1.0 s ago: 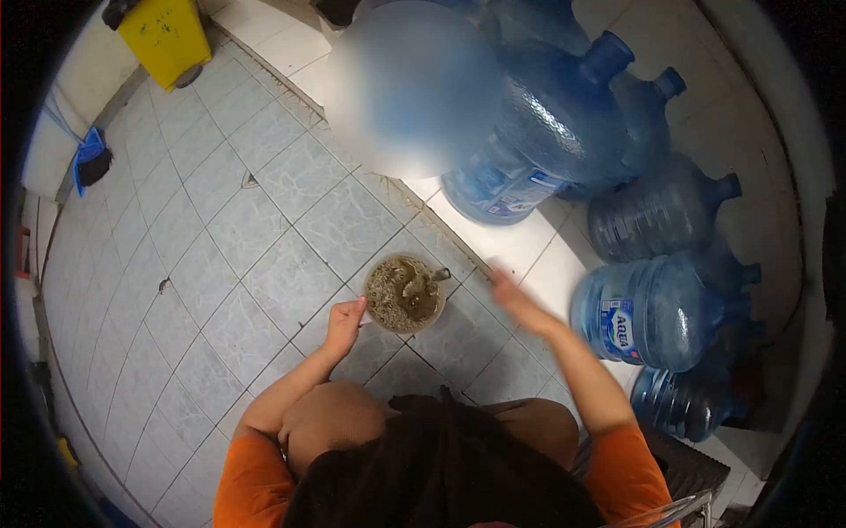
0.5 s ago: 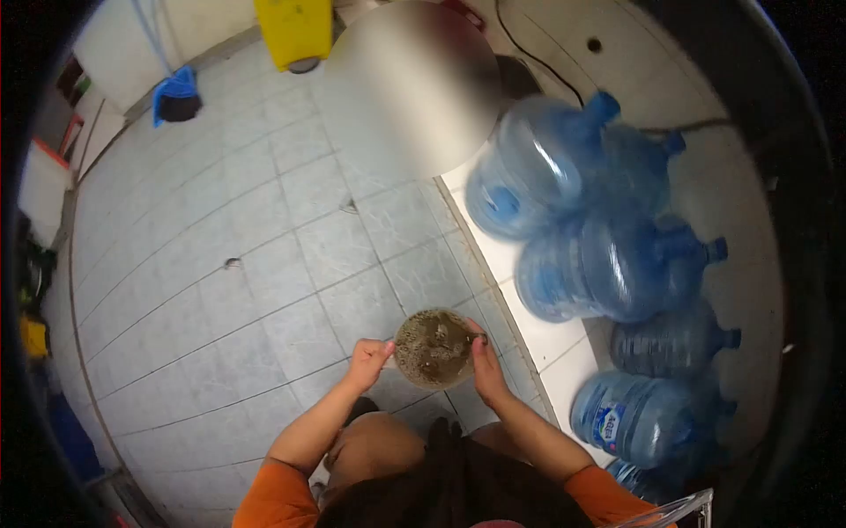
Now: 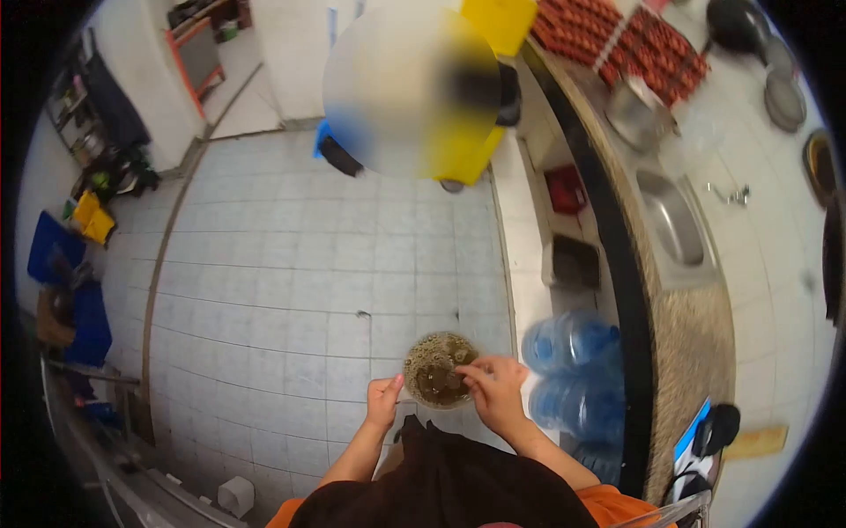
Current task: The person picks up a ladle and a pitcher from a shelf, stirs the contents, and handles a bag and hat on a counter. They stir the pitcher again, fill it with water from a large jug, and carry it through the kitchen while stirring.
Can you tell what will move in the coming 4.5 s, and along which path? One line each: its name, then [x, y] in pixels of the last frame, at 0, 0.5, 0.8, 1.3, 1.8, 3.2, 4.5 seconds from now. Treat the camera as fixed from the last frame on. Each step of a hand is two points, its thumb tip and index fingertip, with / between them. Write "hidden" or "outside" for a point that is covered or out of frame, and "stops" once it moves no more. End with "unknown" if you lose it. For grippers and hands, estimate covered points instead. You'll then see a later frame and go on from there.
clear plastic pitcher: [440, 370] [227, 202] [174, 134] [159, 78] [170, 45] outside outside
metal ladle: [456, 371] [213, 165] [162, 113] [159, 62] [171, 32] outside outside
left hand: [400, 375]/[392, 401] [175, 228]/[193, 235] [136, 157]/[145, 167] [135, 91]/[139, 96] [153, 54]/[155, 54] outside outside
right hand: [476, 380]/[468, 362] [224, 152]/[222, 154] [161, 101]/[168, 107] [161, 56]/[166, 58] [171, 30]/[172, 31] outside outside

